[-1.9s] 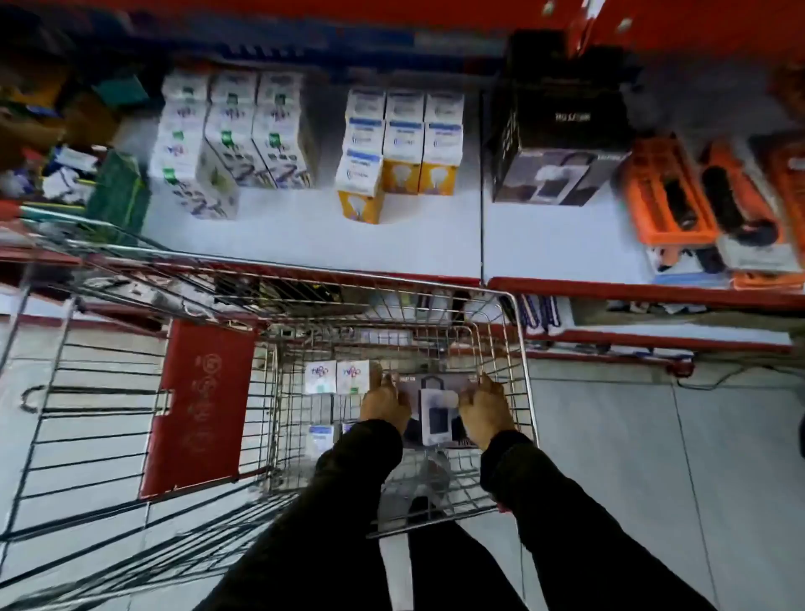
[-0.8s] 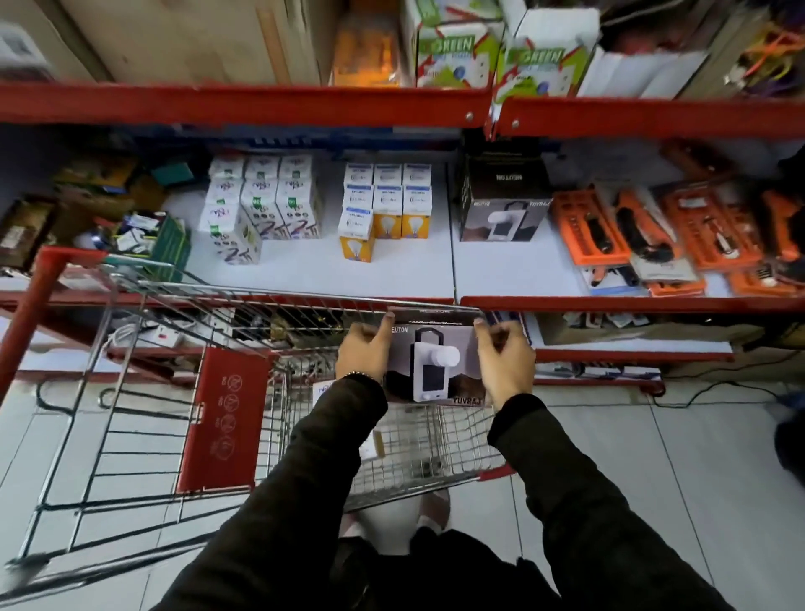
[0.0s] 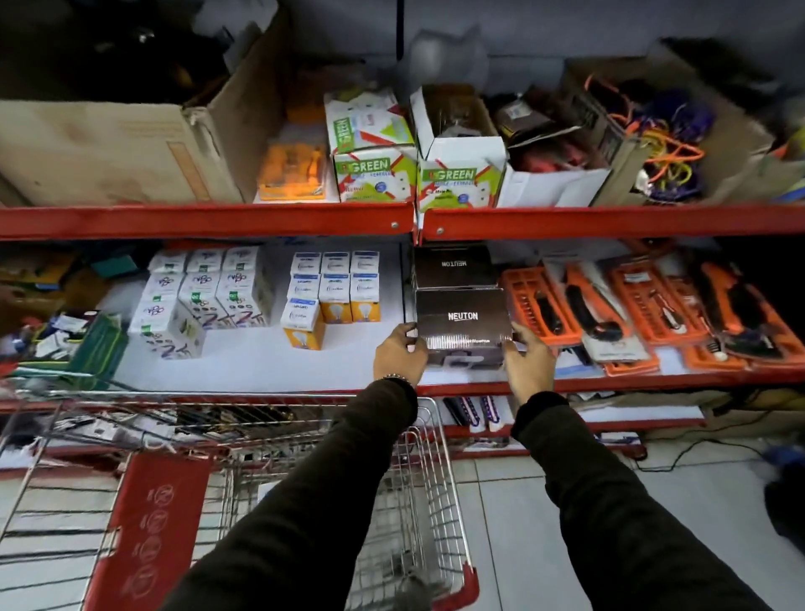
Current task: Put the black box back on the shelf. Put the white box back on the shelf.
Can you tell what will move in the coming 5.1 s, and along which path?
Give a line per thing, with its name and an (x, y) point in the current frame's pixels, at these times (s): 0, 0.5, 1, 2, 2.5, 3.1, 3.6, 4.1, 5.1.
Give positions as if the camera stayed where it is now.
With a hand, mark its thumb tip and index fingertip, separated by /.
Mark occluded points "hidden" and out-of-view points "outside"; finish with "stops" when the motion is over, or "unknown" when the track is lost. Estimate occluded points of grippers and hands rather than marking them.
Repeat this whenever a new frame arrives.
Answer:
white bulb box with green label: (267, 491) (267, 491) (267, 491) (277, 501) (239, 489) (184, 404) (195, 333) (201, 333) (197, 328)
white bulb box with green label: hidden hidden hidden (300, 498) (272, 485) (218, 382) (227, 329) (234, 328) (238, 324)
left hand: (420, 339)/(417, 326) (424, 334)/(414, 326) (356, 391)/(361, 376) (260, 516)/(274, 478) (227, 506)/(236, 459) (158, 421)/(186, 368) (171, 342)/(188, 305) (166, 330)/(194, 304) (187, 368)/(189, 325)
right hand: (507, 343)/(510, 322) (503, 336)/(510, 322) (407, 383)/(411, 367) (311, 500)/(299, 473) (266, 515)/(266, 461) (192, 408)/(209, 349) (215, 344)/(218, 303) (245, 336)/(231, 311) (231, 361)/(227, 331)

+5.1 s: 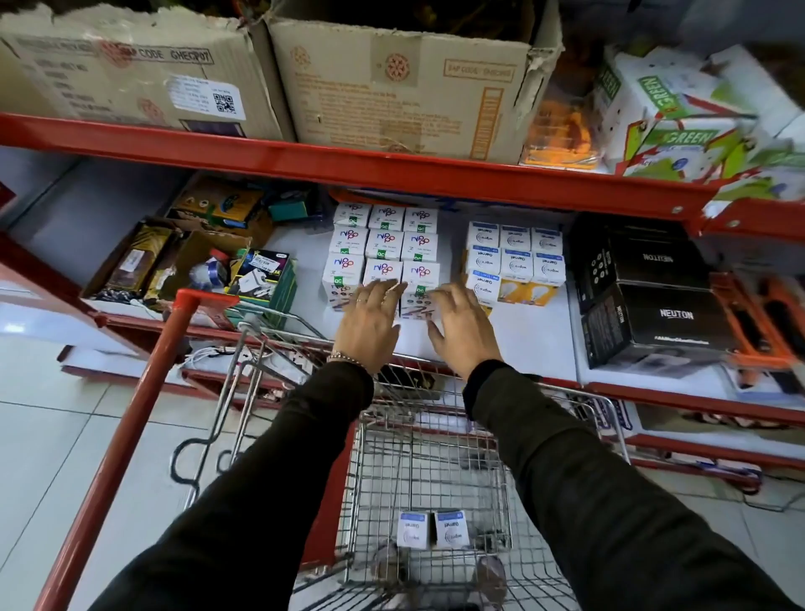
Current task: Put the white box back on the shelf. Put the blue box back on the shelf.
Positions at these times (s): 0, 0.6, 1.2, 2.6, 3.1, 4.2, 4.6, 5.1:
blue, white and yellow bulb box: (413, 529) (413, 529) (429, 517) (540, 309) (523, 303) (516, 296) stops
blue, white and yellow bulb box: (452, 528) (452, 528) (457, 518) (570, 313) (550, 305) stops
left hand: (393, 326)/(399, 284) (419, 533)/(423, 483) (421, 538)/(423, 499) (529, 317)/(536, 285) (515, 308)/(523, 279) (515, 287)/(512, 316) (476, 289)/(454, 305) (472, 290)/(467, 313)
right hand: (435, 326)/(432, 295) (452, 522)/(444, 475) (464, 538)/(456, 500) (561, 332)/(567, 288) (556, 316)/(554, 291) (554, 296)/(548, 308) (552, 303)/(545, 312) (552, 301)/(550, 318)

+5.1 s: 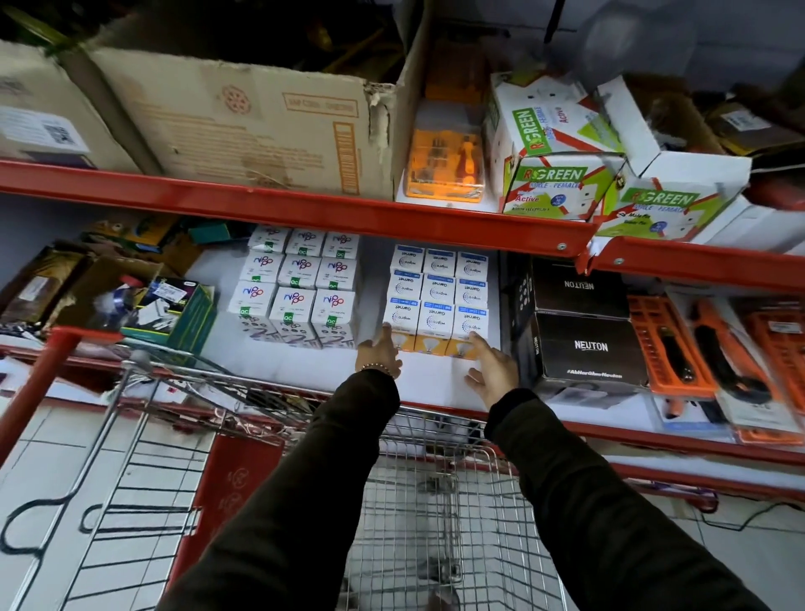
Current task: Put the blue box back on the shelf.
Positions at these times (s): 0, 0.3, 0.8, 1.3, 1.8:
left hand: (387, 321)/(388, 343) (313, 327)/(329, 349) (295, 312)/(305, 331) (298, 323)/(309, 342) (447, 381)/(451, 381)
right hand: (467, 334)/(472, 349) (408, 344)/(409, 361) (332, 320)/(333, 323) (355, 330)/(360, 336) (550, 414)/(538, 411)

